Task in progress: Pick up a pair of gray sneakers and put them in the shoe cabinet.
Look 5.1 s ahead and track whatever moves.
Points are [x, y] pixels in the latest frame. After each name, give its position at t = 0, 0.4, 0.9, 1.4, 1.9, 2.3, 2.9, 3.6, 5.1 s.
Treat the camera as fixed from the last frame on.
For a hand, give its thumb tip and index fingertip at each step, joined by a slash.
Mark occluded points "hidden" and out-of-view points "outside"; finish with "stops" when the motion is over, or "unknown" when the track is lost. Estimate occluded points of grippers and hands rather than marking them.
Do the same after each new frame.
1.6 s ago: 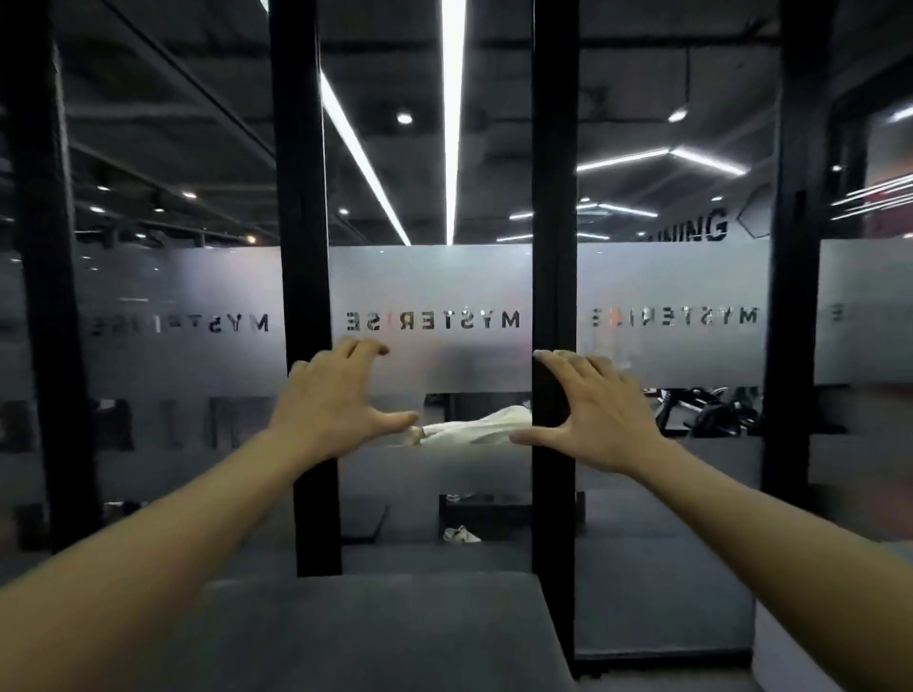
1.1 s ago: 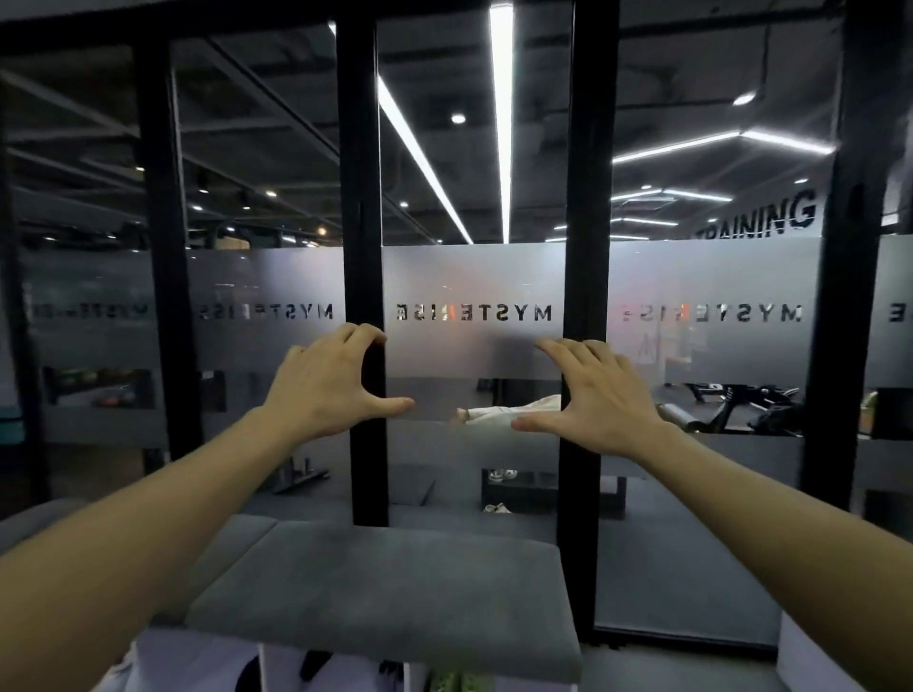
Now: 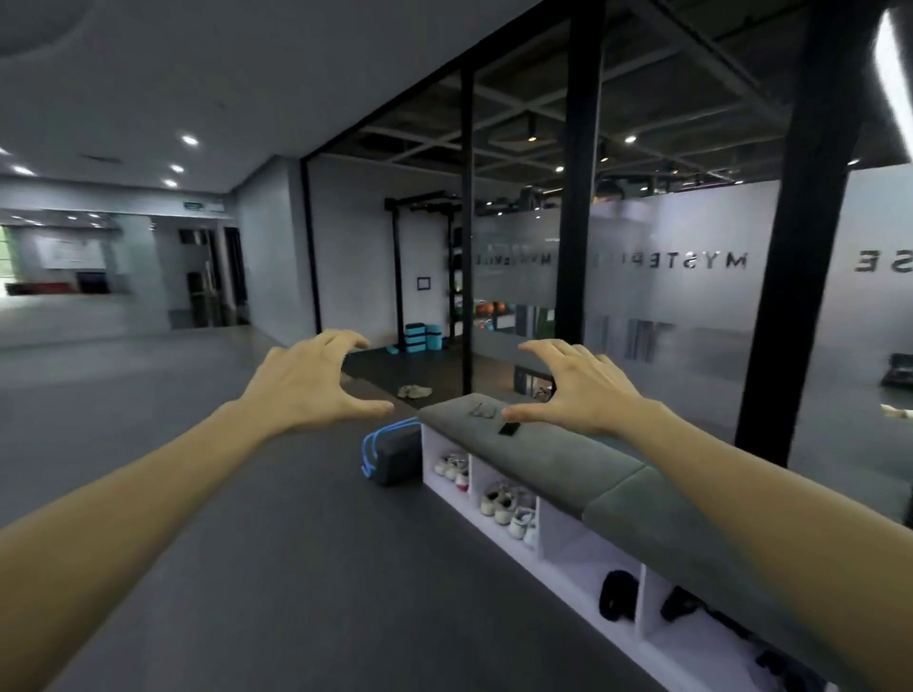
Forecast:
left hand: [391, 405]/[365, 345] [267, 394]/[251, 353] [246, 352]/[234, 326] [248, 328]/[243, 311] [272, 315]/[269, 302] [282, 309]/[280, 298] [304, 303]/[304, 295] [334, 298]/[336, 292] [394, 296]/[397, 293]
right hand: [492, 410]/[509, 341] [344, 394]/[366, 344] [302, 355]/[319, 324] [298, 330]/[315, 310] [312, 316]/[326, 300] [315, 310]/[327, 296] [329, 307]/[341, 297] [350, 302]/[359, 295] [404, 300]/[412, 296]

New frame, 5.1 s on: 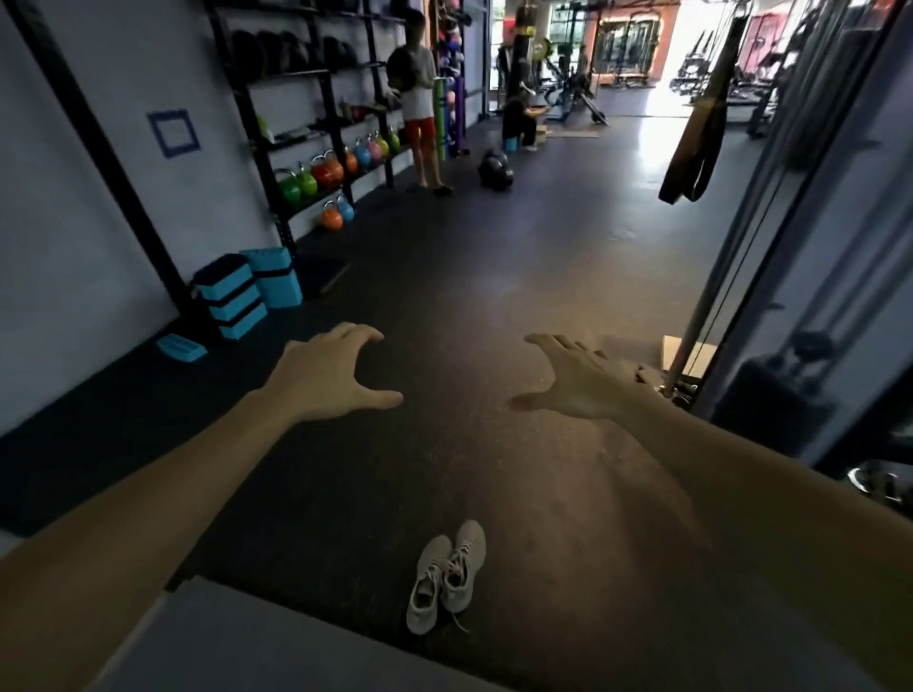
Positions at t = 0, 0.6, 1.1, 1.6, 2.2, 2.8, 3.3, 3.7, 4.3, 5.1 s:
gray sneaker (left shoe): [428, 584] [428, 584] [428, 584] [428, 584] [431, 574] [425, 485] [422, 306] [403, 119] [420, 30] outside
gray sneaker (right shoe): [464, 565] [464, 565] [464, 565] [464, 565] [465, 559] [471, 480] [489, 312] [511, 127] [557, 44] outside
left hand: [408, 397]/[385, 332] [423, 329]/[413, 299] [422, 440]/[417, 417] [430, 583]/[427, 561] [420, 610]/[424, 608] [421, 519]/[423, 521] [418, 345]/[421, 345] [398, 181]/[400, 183] [406, 118]/[409, 118] [763, 180]/[746, 189]
right hand: [509, 400]/[524, 334] [470, 335]/[485, 303] [449, 435]/[463, 410] [436, 566]/[447, 546] [447, 601]/[450, 591] [461, 521]/[456, 516] [474, 349]/[467, 347] [493, 191]/[477, 179] [530, 129]/[515, 117] outside

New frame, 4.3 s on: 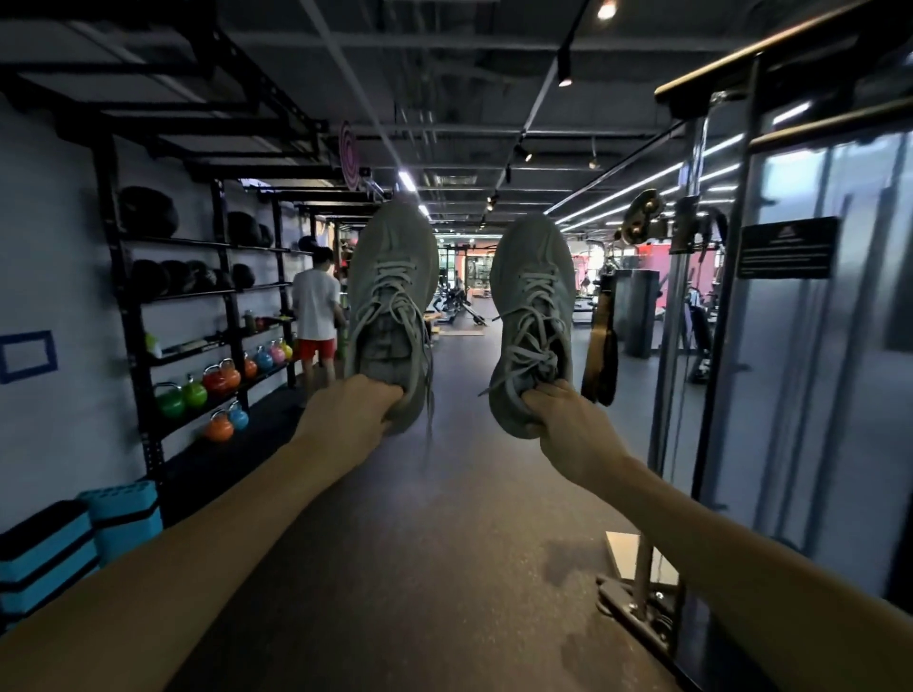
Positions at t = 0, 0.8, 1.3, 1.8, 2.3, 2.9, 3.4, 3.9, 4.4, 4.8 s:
gray sneaker (left shoe): [391, 311] outside hidden hidden hidden hidden hidden hidden hidden hidden
left hand: [388, 414]/[392, 413] outside unknown

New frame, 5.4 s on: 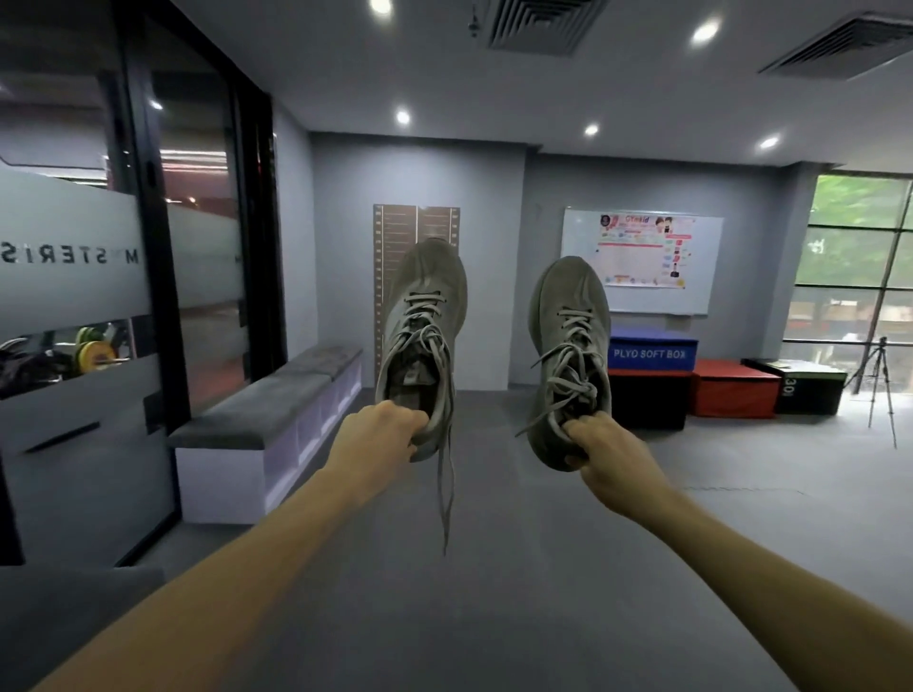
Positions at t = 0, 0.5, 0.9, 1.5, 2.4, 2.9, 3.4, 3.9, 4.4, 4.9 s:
gray sneaker (left shoe): [422, 345] [369, 303] [297, 308] [202, 314] [80, 333] [106, 459] [152, 614] [182, 677] outside outside
gray sneaker (right shoe): [571, 361] [453, 311] [365, 307] [257, 316] [133, 333] [148, 437] [188, 562] [215, 631] [153, 661] [108, 685]
left hand: [411, 434]/[410, 435] [360, 357]/[359, 356] [303, 352]/[302, 352] [224, 365]/[222, 363] [109, 381]/[105, 378] [128, 502]/[126, 499] [184, 649]/[189, 645] outside outside outside
right hand: [570, 448]/[559, 438] [457, 362]/[454, 360] [381, 347]/[378, 346] [280, 358]/[284, 353] [161, 372]/[164, 369] [172, 471]/[181, 466] [223, 588]/[228, 585] [253, 647]/[254, 642] [187, 670]/[180, 674] outside

